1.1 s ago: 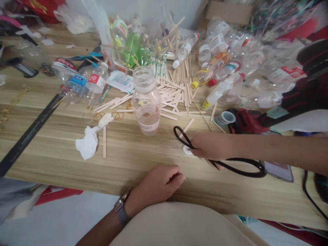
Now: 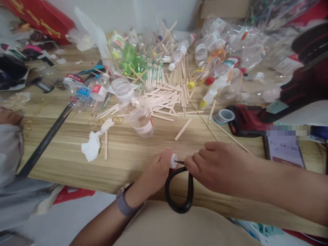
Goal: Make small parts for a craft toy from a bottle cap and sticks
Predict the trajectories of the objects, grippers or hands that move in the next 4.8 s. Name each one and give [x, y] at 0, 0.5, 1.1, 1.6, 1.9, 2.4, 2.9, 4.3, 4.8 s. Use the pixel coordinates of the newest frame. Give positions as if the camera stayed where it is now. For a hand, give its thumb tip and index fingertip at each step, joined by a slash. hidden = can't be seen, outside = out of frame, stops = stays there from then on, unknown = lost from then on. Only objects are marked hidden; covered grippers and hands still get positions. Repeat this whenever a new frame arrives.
black-handled scissors: [189, 174] [187, 167] [201, 159] [192, 158] [189, 167] [189, 172] [185, 170] [199, 139] [208, 137]
white bottle cap: [173, 161] [172, 157] [159, 152] [170, 157] [172, 157] [174, 158] [173, 159] [169, 155] [184, 157]
left hand: [173, 157]/[172, 169] [170, 150]/[172, 166] [156, 140]/[163, 162] [167, 142]/[172, 168] [169, 142]/[170, 166] [170, 149]/[173, 166] [173, 151]/[172, 164] [170, 142]/[181, 154] [188, 143]/[188, 163]
right hand: [199, 167]/[193, 172] [190, 166]/[194, 175] [186, 160]/[199, 172] [187, 158]/[193, 165] [194, 160]/[197, 169] [193, 165]/[197, 175] [190, 161]/[193, 169] [197, 137]/[186, 128] [190, 158]/[185, 156]

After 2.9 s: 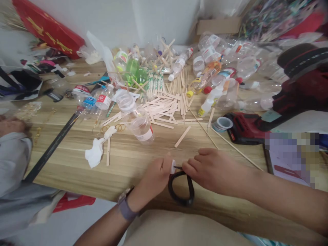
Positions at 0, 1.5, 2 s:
black-handled scissors: [184, 178] [198, 146] [204, 145]
white bottle cap: [173, 166] [168, 162] [185, 165]
left hand: [171, 158]/[171, 171] [168, 149]/[179, 161] [185, 150]/[186, 170]
right hand: [189, 169]/[193, 176] [196, 145]/[185, 135] [188, 165]/[183, 163]

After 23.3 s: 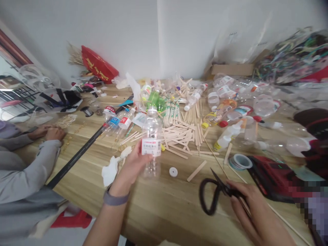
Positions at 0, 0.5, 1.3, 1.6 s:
black-handled scissors: [224, 190] [243, 190] [224, 189] [216, 188]
clear uncapped bottle with red and white label: [151, 145] [180, 169] [182, 180] [181, 181]
left hand: [153, 153]/[149, 138] [177, 159]/[183, 152] [184, 171]/[187, 157] [188, 180]/[186, 160]
right hand: [229, 198]/[222, 183] [229, 188]/[216, 190] [209, 181]/[211, 185] [203, 180]/[202, 181]

